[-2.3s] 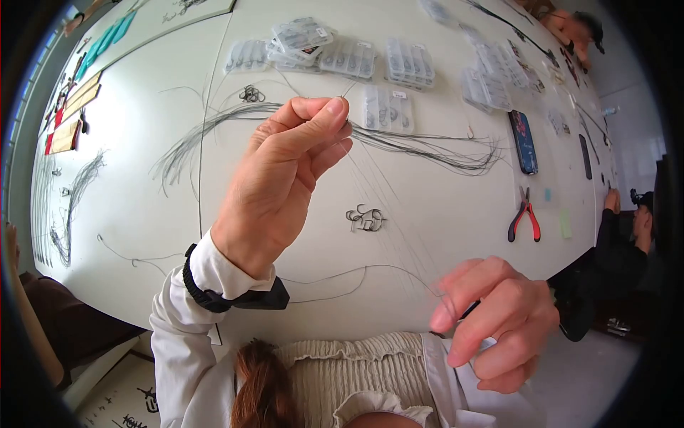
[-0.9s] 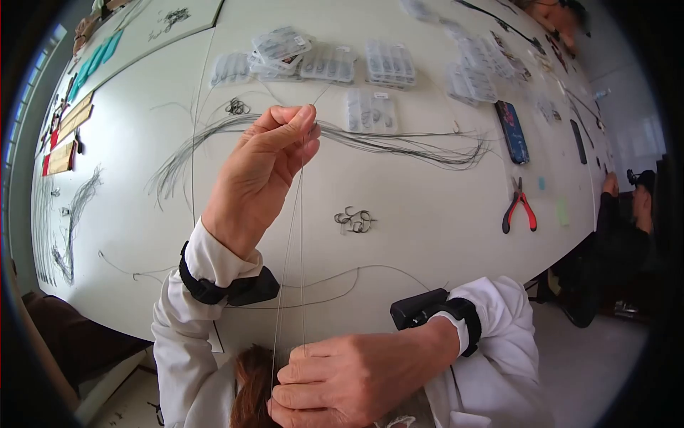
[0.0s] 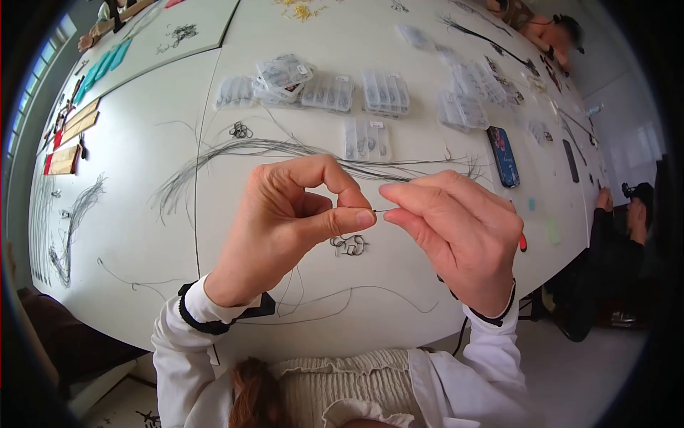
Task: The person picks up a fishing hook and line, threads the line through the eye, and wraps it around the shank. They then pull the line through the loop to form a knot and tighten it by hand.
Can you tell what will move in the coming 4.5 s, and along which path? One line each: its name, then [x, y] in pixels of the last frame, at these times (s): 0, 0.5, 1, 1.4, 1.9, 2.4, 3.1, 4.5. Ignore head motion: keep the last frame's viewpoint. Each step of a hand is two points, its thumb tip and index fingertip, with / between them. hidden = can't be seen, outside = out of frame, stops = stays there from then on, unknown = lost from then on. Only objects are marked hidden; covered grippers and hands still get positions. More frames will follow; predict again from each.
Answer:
small dark fishing hook: [373, 212] [379, 217] [385, 221] [390, 230] [399, 241] [401, 247] [396, 245] [392, 240]
thin dark strand of fishing line: [382, 211] [308, 282] [309, 294] [313, 294] [350, 287] [409, 229] [398, 224] [363, 282]
left hand: [365, 216]/[347, 215] [374, 230]/[357, 223] [373, 229]/[361, 226] [378, 240]/[371, 237] [389, 257]/[379, 250] [386, 254]/[375, 250] [379, 247]/[376, 247] [374, 242]/[378, 236]
right hand: [400, 213]/[398, 194] [412, 206]/[406, 209] [404, 215]/[413, 220] [408, 222]/[416, 224] [414, 226]/[414, 230] [410, 246]/[415, 240] [406, 246]/[414, 242] [417, 258]/[413, 237]

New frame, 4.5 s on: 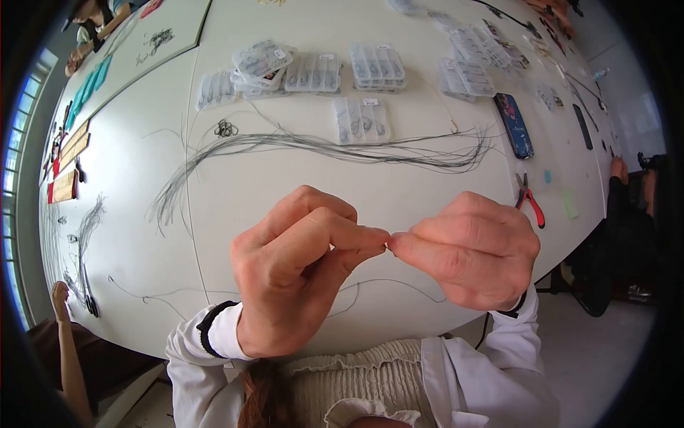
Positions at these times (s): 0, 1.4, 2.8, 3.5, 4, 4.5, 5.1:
small dark fishing hook: [387, 245] [362, 210] [340, 216] [346, 226] [347, 227] hidden hidden
thin dark strand of fishing line: [356, 295] [374, 201] [346, 225] [349, 246] [326, 265] [329, 258] [328, 251]
left hand: [367, 247]/[369, 243] [354, 215]/[346, 221] [327, 190]/[331, 190] [335, 198]/[333, 205] [341, 199]/[337, 209] [344, 199]/[337, 209] [344, 195]/[337, 204]
right hand: [420, 261]/[411, 242] [407, 188]/[406, 197] [363, 250]/[370, 244] [364, 296]/[343, 279] [382, 329]/[322, 287] [344, 342]/[312, 257] [333, 372]/[312, 260]

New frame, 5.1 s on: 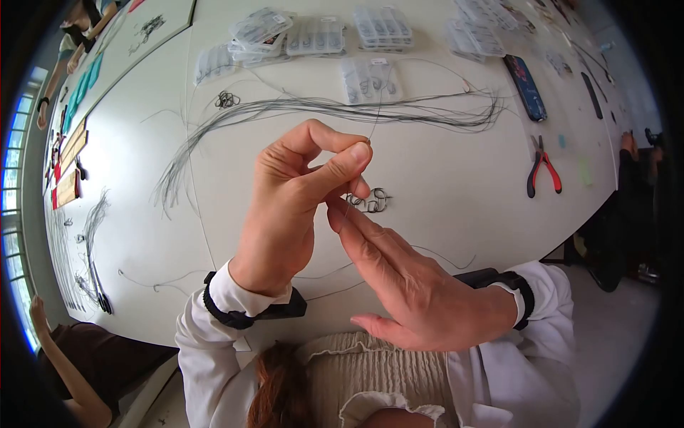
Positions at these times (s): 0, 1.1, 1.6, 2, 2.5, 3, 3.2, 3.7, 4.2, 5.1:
small dark fishing hook: hidden hidden hidden [408, 208] [414, 222] [420, 219] [413, 207] stops
thin dark strand of fishing line: [347, 212] [421, 201] [497, 149] [466, 159] [482, 132] [487, 128] [485, 124] [485, 125] [487, 123] [456, 206]
left hand: [361, 148]/[354, 159] [407, 212]/[389, 213] [409, 222]/[392, 219] [407, 223]/[400, 210] [401, 227]/[393, 192] [397, 228]/[405, 213] [397, 208]/[397, 201] [401, 219]/[394, 211] [401, 213]/[399, 213] [383, 210]/[386, 212]
right hand: [357, 349]/[329, 224] [443, 198]/[449, 190] [576, 74]/[576, 74] [526, 185]/[499, 101] [440, 222]/[437, 214] [435, 221]/[440, 217] [432, 207]/[437, 202] [437, 216]/[434, 198] [434, 219]/[436, 193] [436, 234]/[441, 208]

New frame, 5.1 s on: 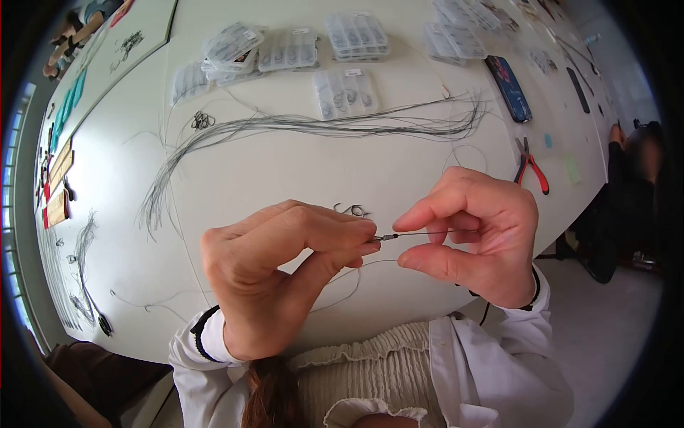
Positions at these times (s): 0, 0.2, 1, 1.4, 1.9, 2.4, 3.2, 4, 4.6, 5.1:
small dark fishing hook: [384, 238] [391, 242] [389, 247] [386, 246] [380, 244] [386, 241] [390, 251] [384, 246] [386, 255] [382, 260]
thin dark strand of fishing line: [427, 232] [464, 146] [452, 148] [447, 151] [444, 148] [450, 145] [425, 246] [474, 140] [480, 142] [471, 145]
left hand: [350, 240]/[352, 242] [374, 251]/[371, 238] [364, 256]/[365, 245] [350, 257]/[355, 253] [368, 248]/[349, 191] [352, 250]/[324, 181] [353, 265]/[308, 192] [370, 262]/[347, 181] [378, 271]/[331, 160] [353, 259]/[273, 170]
right hand: [408, 259]/[411, 234] [412, 241]/[418, 236] [403, 244]/[406, 242] [404, 241]/[405, 246] [414, 242]/[417, 231] [407, 233]/[406, 227] [406, 255]/[409, 238] [407, 249]/[415, 237] [410, 250]/[420, 245] [395, 255]/[402, 252]

